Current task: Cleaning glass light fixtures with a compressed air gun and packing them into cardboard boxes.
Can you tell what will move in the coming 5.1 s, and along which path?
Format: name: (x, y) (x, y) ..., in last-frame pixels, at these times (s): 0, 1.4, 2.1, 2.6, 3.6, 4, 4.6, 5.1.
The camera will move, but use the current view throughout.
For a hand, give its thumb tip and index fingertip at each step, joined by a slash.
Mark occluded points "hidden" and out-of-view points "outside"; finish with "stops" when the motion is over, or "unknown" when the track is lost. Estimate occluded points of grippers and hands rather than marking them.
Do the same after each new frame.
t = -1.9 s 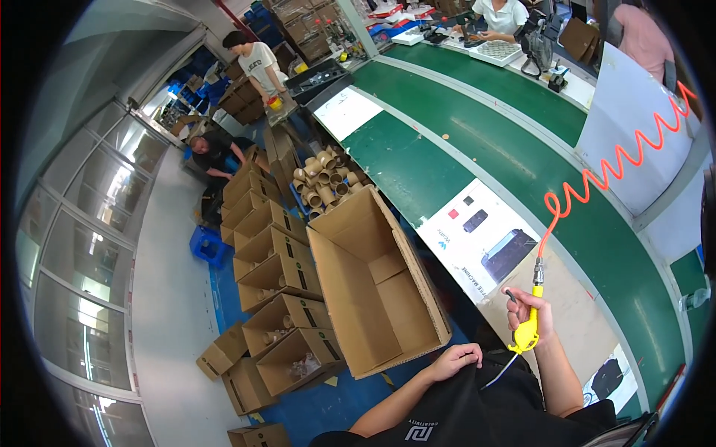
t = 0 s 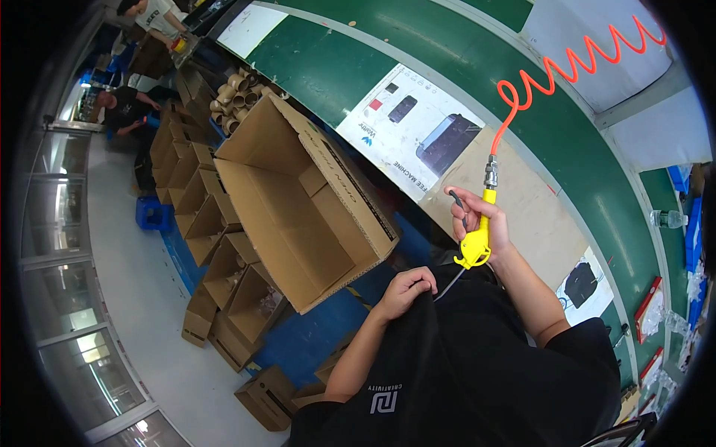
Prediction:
yellow air blow gun: (478, 239) (469, 282) (473, 288) (439, 290) (430, 266) (505, 266) (467, 295) (479, 298)
left hand: (431, 282)/(432, 290) (433, 320)/(437, 324) (423, 293)/(422, 286) (420, 281)/(418, 280) (424, 274)/(421, 267) (421, 320)/(422, 319) (420, 352)/(415, 346) (416, 333)/(416, 328)
right hand: (471, 198)/(448, 190) (454, 254)/(435, 249) (472, 262)/(464, 249) (430, 273)/(425, 258) (420, 267)/(412, 253) (502, 236)/(488, 221) (458, 265)/(438, 266) (472, 263)/(462, 271)

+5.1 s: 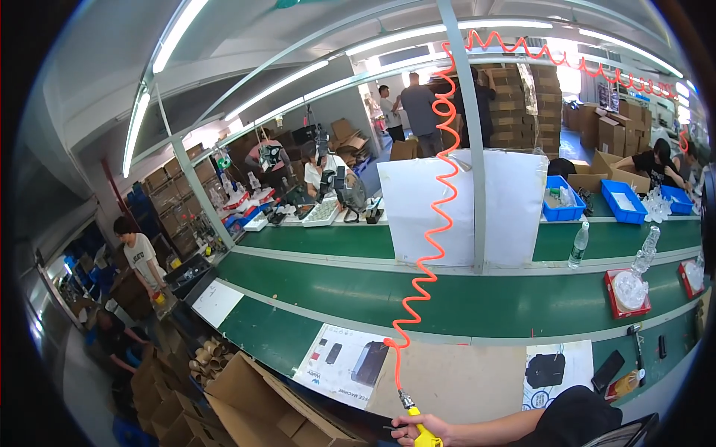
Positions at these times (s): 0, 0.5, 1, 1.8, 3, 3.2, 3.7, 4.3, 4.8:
yellow air blow gun: (424, 434) (427, 429) (439, 419) (439, 419) (434, 421) (436, 421) (433, 425) (439, 420) (444, 422)
right hand: (402, 415)/(395, 422) (401, 414)/(397, 421) (419, 397)/(414, 408) (419, 395)/(419, 404) (410, 403)/(411, 410) (412, 405)/(410, 412) (409, 408)/(408, 416) (415, 402)/(411, 411) (423, 399)/(418, 411)

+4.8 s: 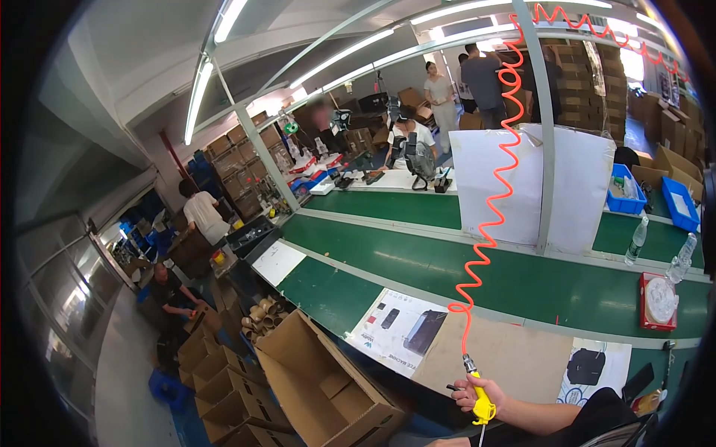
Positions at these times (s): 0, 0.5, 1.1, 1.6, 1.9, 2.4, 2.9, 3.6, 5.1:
yellow air blow gun: (482, 401) (485, 400) (485, 401) (483, 401) (483, 401) (482, 403) (482, 403) (483, 404) (521, 385)
left hand: outside (481, 443)/(479, 443) outside/(478, 446) (480, 444)/(479, 442) (480, 444)/(478, 442) (476, 446)/(474, 443) (479, 446)/(476, 444) outside/(476, 446) (506, 434)/(505, 431)
right hand: (468, 375)/(461, 386) (474, 367)/(461, 380) (470, 371)/(464, 382) (471, 371)/(463, 381) (470, 371)/(464, 381) (468, 373)/(460, 383) (468, 373)/(461, 383) (470, 376)/(461, 386) (516, 353)/(501, 362)

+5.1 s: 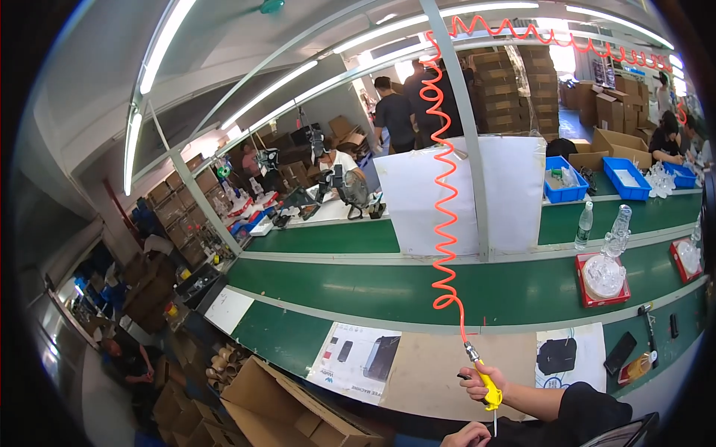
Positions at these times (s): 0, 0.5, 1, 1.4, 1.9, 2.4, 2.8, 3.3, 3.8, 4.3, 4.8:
yellow air blow gun: (491, 390) (490, 392) (491, 395) (489, 395) (476, 397) (444, 419) (435, 425) (436, 428) (428, 436) (433, 444) (460, 416)
left hand: (488, 438)/(487, 436) (491, 436)/(488, 434) (492, 436)/(489, 434) (490, 435)/(487, 431) (488, 434)/(486, 432) (490, 434)/(488, 433) (490, 434)/(489, 432) (494, 437)/(494, 431) (485, 439)/(485, 435) (414, 445)/(413, 440) (452, 443)/(452, 439)
right hand: (478, 361)/(464, 373) (476, 364)/(463, 376) (475, 368)/(465, 379) (471, 374)/(463, 384) (455, 380)/(451, 387) (418, 407)/(421, 413) (407, 417)/(409, 423) (409, 418)/(410, 425) (405, 420)/(407, 428) (403, 435)/(406, 440) (456, 396)/(446, 384)

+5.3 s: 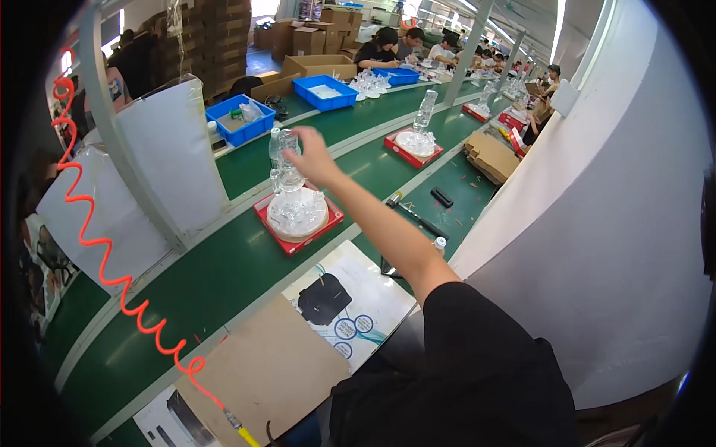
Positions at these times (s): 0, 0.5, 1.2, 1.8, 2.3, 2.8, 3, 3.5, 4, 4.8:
yellow air blow gun: (251, 439) outside outside (242, 435) outside outside (287, 446) stops
glass fixture on red square base: (296, 210) (296, 212) (261, 254) (267, 385) (285, 362) stops
left hand: outside outside outside outside/(265, 446) outside outside outside stops
right hand: (285, 152)/(293, 131) (283, 160)/(306, 132) (249, 205)/(261, 172) (254, 389)/(224, 343) (328, 352)/(336, 340) (326, 346)/(332, 335) (327, 346)/(336, 337) (324, 335)/(331, 333) (323, 340)/(325, 345) (378, 356)/(389, 356)

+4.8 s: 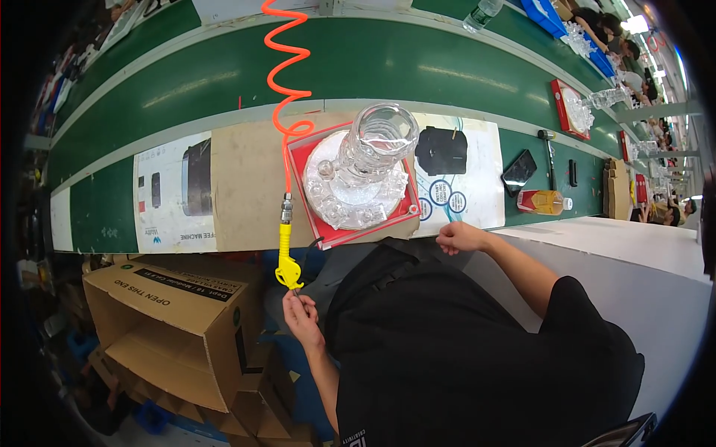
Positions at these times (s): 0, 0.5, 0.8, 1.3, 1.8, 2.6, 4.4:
right hand: (438, 240)/(445, 248) (407, 220)/(420, 229) (403, 208)/(412, 230) (410, 221)/(411, 226) (418, 214)/(418, 221) (446, 181)/(441, 183) (402, 186)/(414, 185)

